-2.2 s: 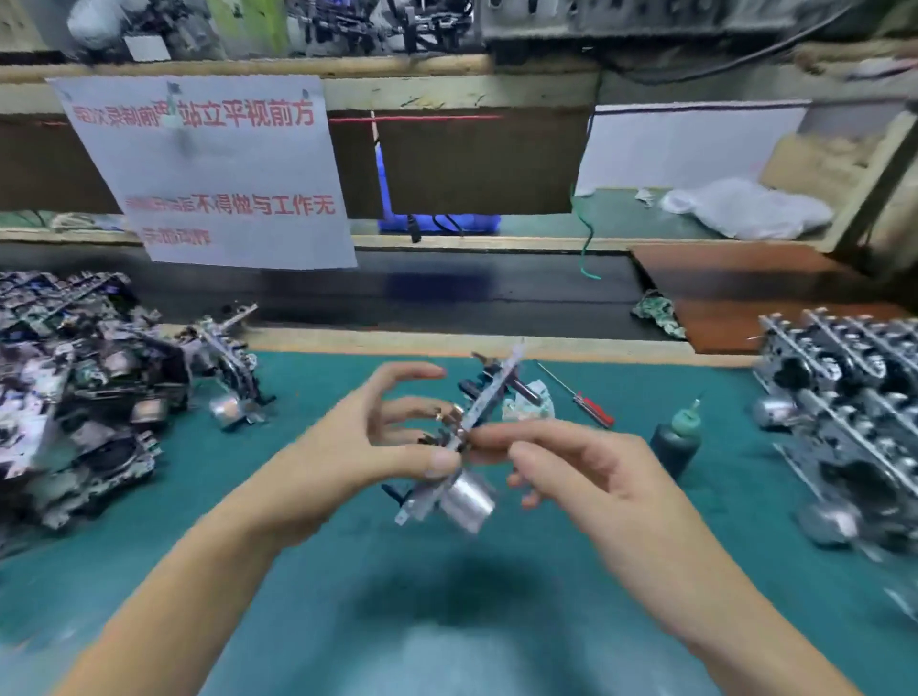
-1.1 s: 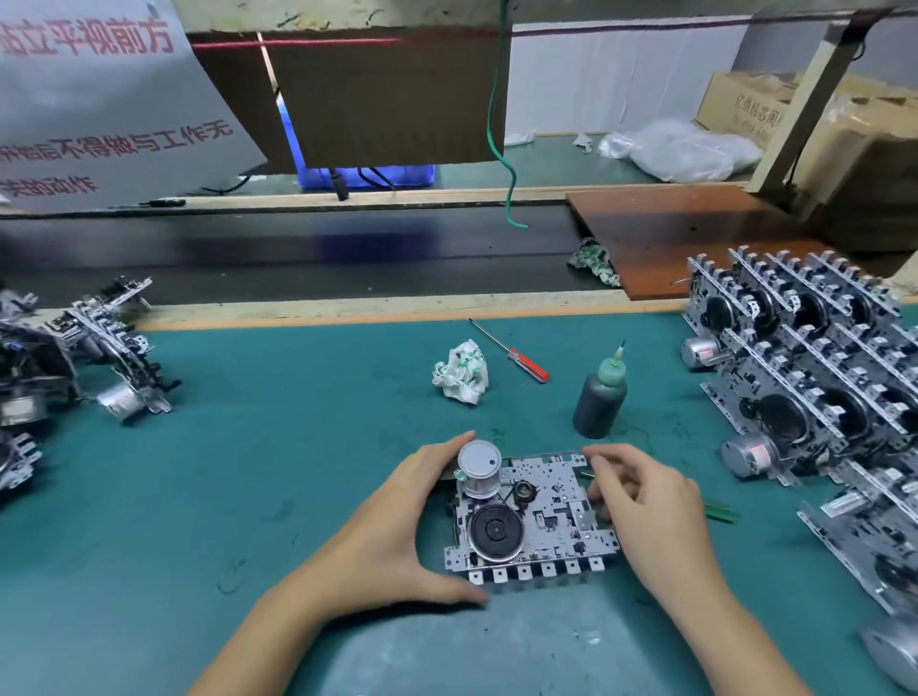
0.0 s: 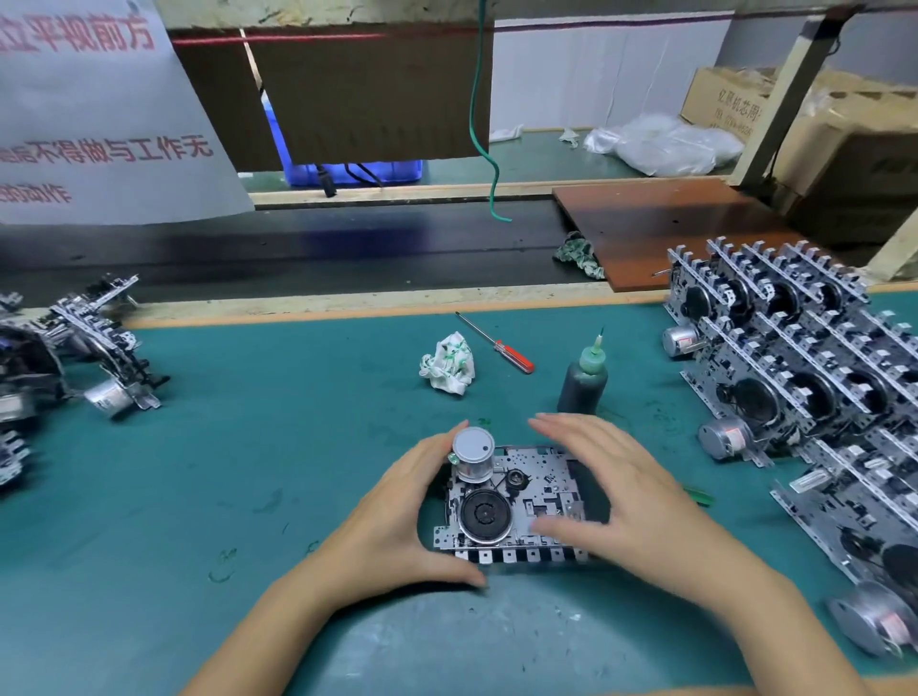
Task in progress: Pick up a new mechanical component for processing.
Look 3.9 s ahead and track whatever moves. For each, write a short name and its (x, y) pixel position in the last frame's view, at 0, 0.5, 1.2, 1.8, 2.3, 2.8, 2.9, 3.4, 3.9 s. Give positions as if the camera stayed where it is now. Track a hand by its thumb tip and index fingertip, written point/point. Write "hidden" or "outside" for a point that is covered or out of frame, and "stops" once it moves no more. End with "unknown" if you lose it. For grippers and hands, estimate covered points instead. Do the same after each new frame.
metal cassette mechanism with motor: (514, 502) (512, 507) (489, 442) (473, 436) (470, 443) (475, 446) stops
green-handled screwdriver: (691, 495) (691, 495) (691, 495) (592, 461) (593, 485) (594, 511) (593, 513) (618, 526) (624, 516)
left hand: (499, 586)/(479, 427) (499, 583)/(484, 428) (380, 396)/(502, 434) (436, 372)/(513, 394) (426, 369)/(514, 411) (436, 381)/(513, 416) stops
right hand: (523, 526)/(516, 419) (526, 607)/(496, 421) (496, 503)/(419, 479) (568, 431)/(598, 438) (543, 442)/(553, 448) (509, 450)/(533, 496) (508, 451)/(537, 493) (507, 444)/(565, 500) (505, 447)/(575, 497)

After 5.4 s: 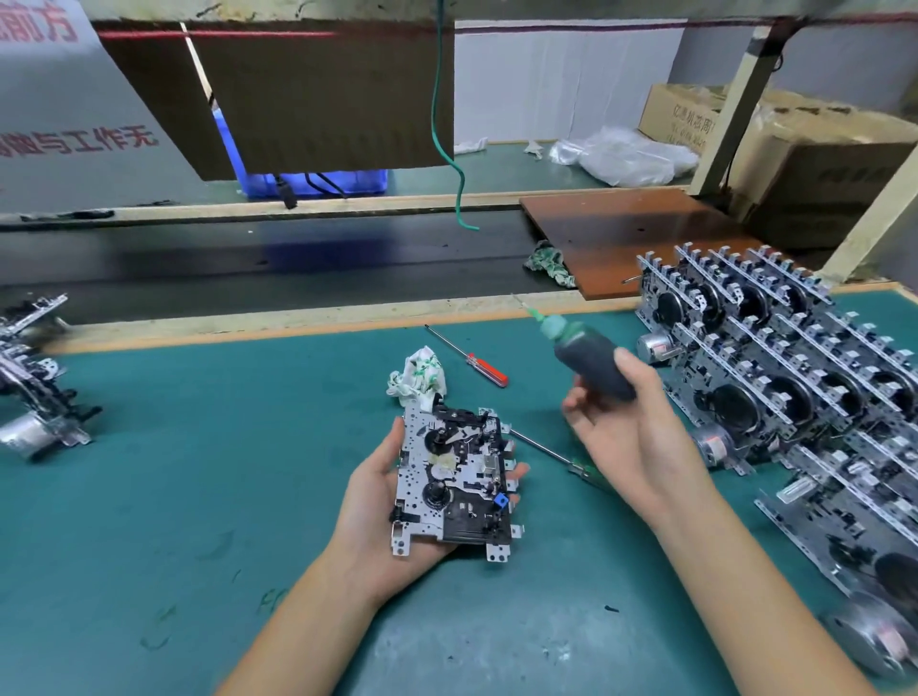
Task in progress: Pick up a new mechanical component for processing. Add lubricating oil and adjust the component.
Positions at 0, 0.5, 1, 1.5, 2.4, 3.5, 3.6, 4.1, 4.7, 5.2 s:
metal cassette mechanism with motor: (455, 478) (454, 478) (453, 478) (453, 478) (450, 488) (494, 481) stops
dark oil bottle with green nozzle: (591, 357) (599, 396) (586, 400) (587, 402) (594, 400) stops
left hand: (417, 418)/(491, 438) (416, 416)/(491, 435) (415, 417)/(491, 437) (416, 418)/(492, 440) (430, 411)/(506, 447) (496, 568)/(404, 537) (494, 558)/(411, 543) (499, 557)/(420, 541) (467, 539)/(401, 545) (484, 539)/(403, 550)
right hand: (605, 351)/(580, 352) (598, 363)/(583, 382) (574, 367)/(577, 394) (574, 366)/(577, 395) (602, 378)/(645, 354) (533, 528)/(588, 523) (525, 523)/(585, 520) (530, 517)/(587, 512) (533, 539)/(582, 523) (523, 548)/(584, 529)

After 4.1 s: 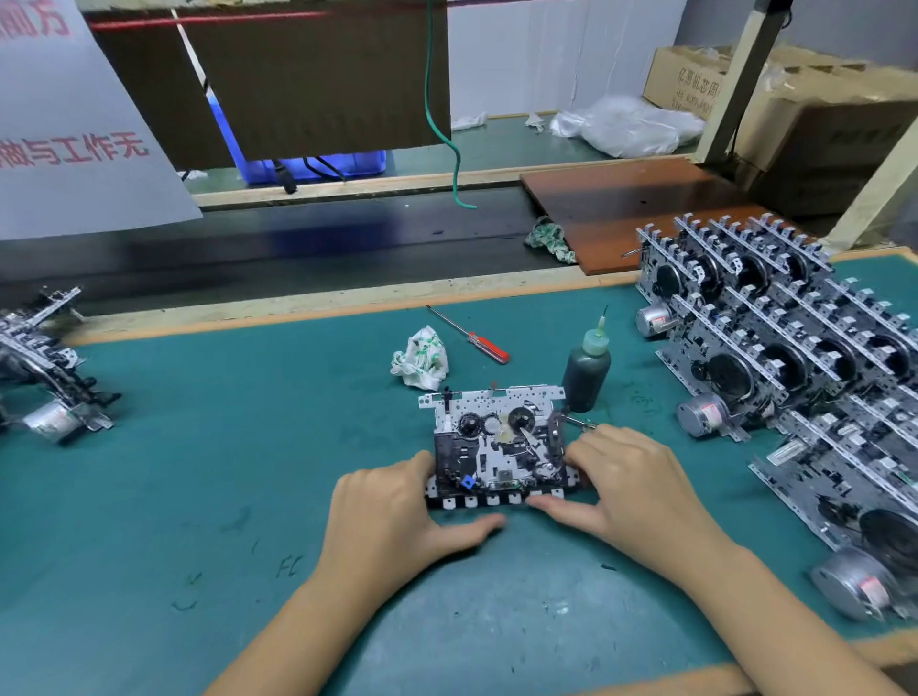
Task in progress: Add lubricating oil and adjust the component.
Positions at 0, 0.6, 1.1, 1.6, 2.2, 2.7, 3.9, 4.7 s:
metal cassette mechanism with motor: (498, 448) (497, 451) (493, 452) (504, 462) (498, 459) (500, 465) (502, 467) (504, 474)
left hand: (500, 522)/(425, 509) (469, 507)/(407, 513) (486, 506)/(409, 518) (506, 556)/(428, 527) (488, 522)/(417, 526) (497, 537)/(418, 522) (495, 538)/(416, 532) (503, 561)/(425, 548)
right hand: (530, 485)/(584, 480) (533, 505)/(579, 490) (523, 514)/(582, 495) (527, 509)/(591, 495) (527, 535)/(589, 508) (531, 521)/(586, 505) (538, 516)/(590, 499) (535, 520)/(589, 496)

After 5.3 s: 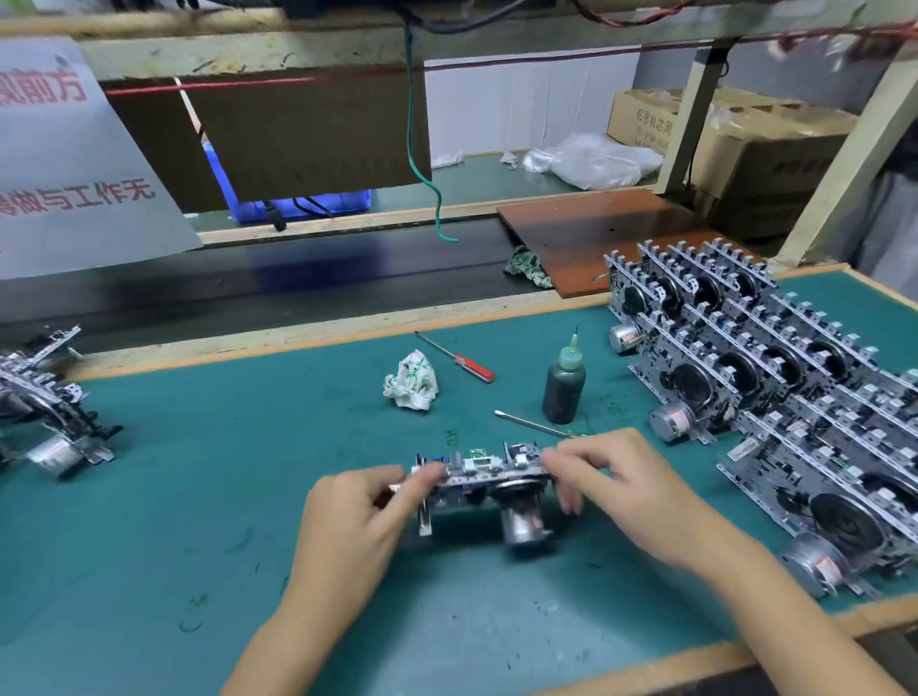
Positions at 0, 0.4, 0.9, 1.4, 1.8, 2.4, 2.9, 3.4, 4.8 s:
metal cassette mechanism with motor: (485, 488) (481, 516) (488, 517) (493, 513) (490, 511) (493, 510) (494, 506) (492, 508) (479, 508)
left hand: (448, 472)/(385, 521) (421, 475)/(379, 541) (478, 474)/(500, 453) (479, 481)/(494, 443) (482, 475)/(501, 450) (484, 477)/(507, 444) (481, 474)/(505, 442) (479, 474)/(505, 458) (468, 485)/(478, 472)
right hand: (539, 454)/(571, 505) (523, 471)/(557, 537) (511, 528)/(505, 472) (509, 520)/(505, 464) (505, 517)/(503, 468) (504, 520)/(498, 459) (531, 515)/(532, 499) (493, 527)/(486, 477) (483, 497)/(522, 477)

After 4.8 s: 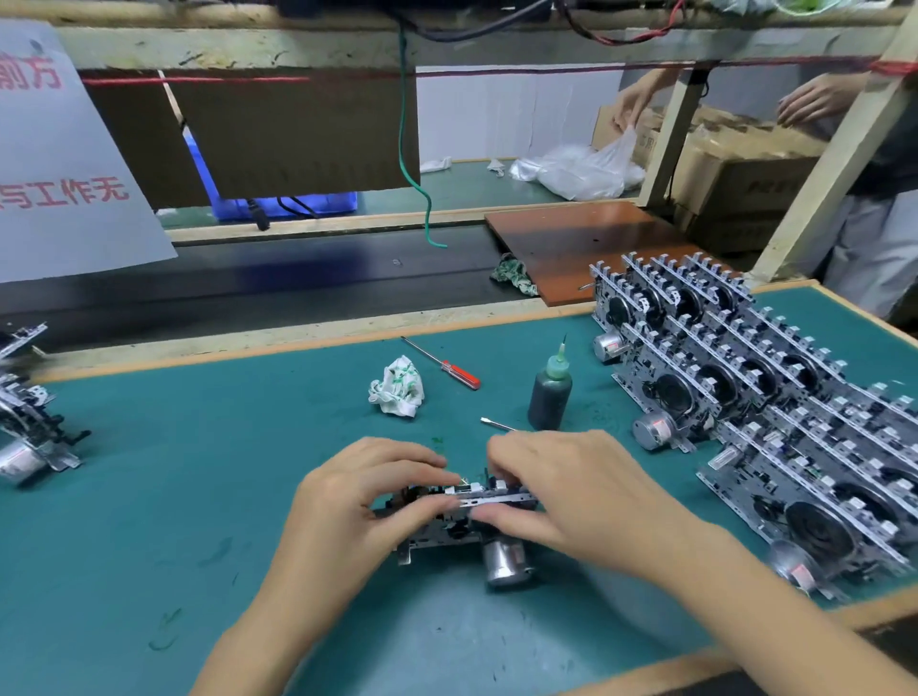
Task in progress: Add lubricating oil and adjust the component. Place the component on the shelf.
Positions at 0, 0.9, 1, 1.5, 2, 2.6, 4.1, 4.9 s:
metal cassette mechanism with motor: (470, 519) outside (913, 320) (831, 338) (874, 322) hidden hidden hidden
metal cassette mechanism with motor: hidden hidden hidden hidden hidden hidden (437, 390) (478, 478)
left hand: (457, 495)/(467, 481) (908, 239)/outside (871, 293)/(908, 251) (837, 345)/(816, 313) (670, 353)/(674, 333) outside (392, 427)/(429, 380) (480, 558)/(440, 404)
right hand: (473, 507)/(511, 486) (915, 257)/outside (902, 285)/outside (825, 320)/(862, 336) (667, 334)/(698, 344) (19, 552)/(39, 544) (510, 358)/(441, 406) (506, 438)/(478, 431)

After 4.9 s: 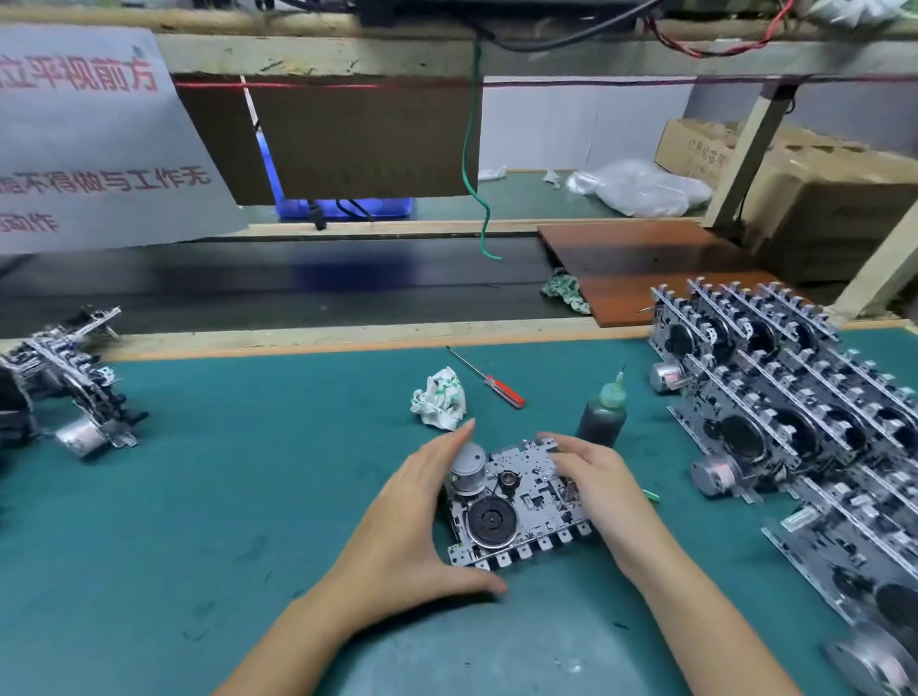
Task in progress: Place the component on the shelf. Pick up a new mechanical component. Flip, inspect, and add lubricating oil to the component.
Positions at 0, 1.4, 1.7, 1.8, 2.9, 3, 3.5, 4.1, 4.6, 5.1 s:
metal cassette mechanism with motor: (519, 505) (485, 506) (489, 472) (482, 466) (461, 468) (464, 477) (467, 483) (475, 484) (478, 471) (472, 465)
green-handled screwdriver: (648, 495) (648, 495) (648, 495) (648, 495) (563, 488) (547, 475) (587, 538) (617, 547) (600, 530) (589, 504)
left hand: (517, 594)/(487, 425) (473, 586)/(454, 413) (398, 443)/(471, 495) (378, 424)/(439, 499) (404, 400)/(497, 433) (409, 404)/(502, 441) (431, 412)/(509, 445) (438, 410)/(506, 443) (422, 407)/(508, 441) (399, 407)/(497, 434)
right hand: (549, 465)/(522, 454) (502, 572)/(480, 433) (485, 551)/(439, 493) (510, 500)/(412, 488) (538, 431)/(547, 448) (523, 455)/(536, 476) (509, 487)/(543, 528) (506, 483)/(574, 530) (520, 462)/(572, 523) (536, 444)/(561, 489)

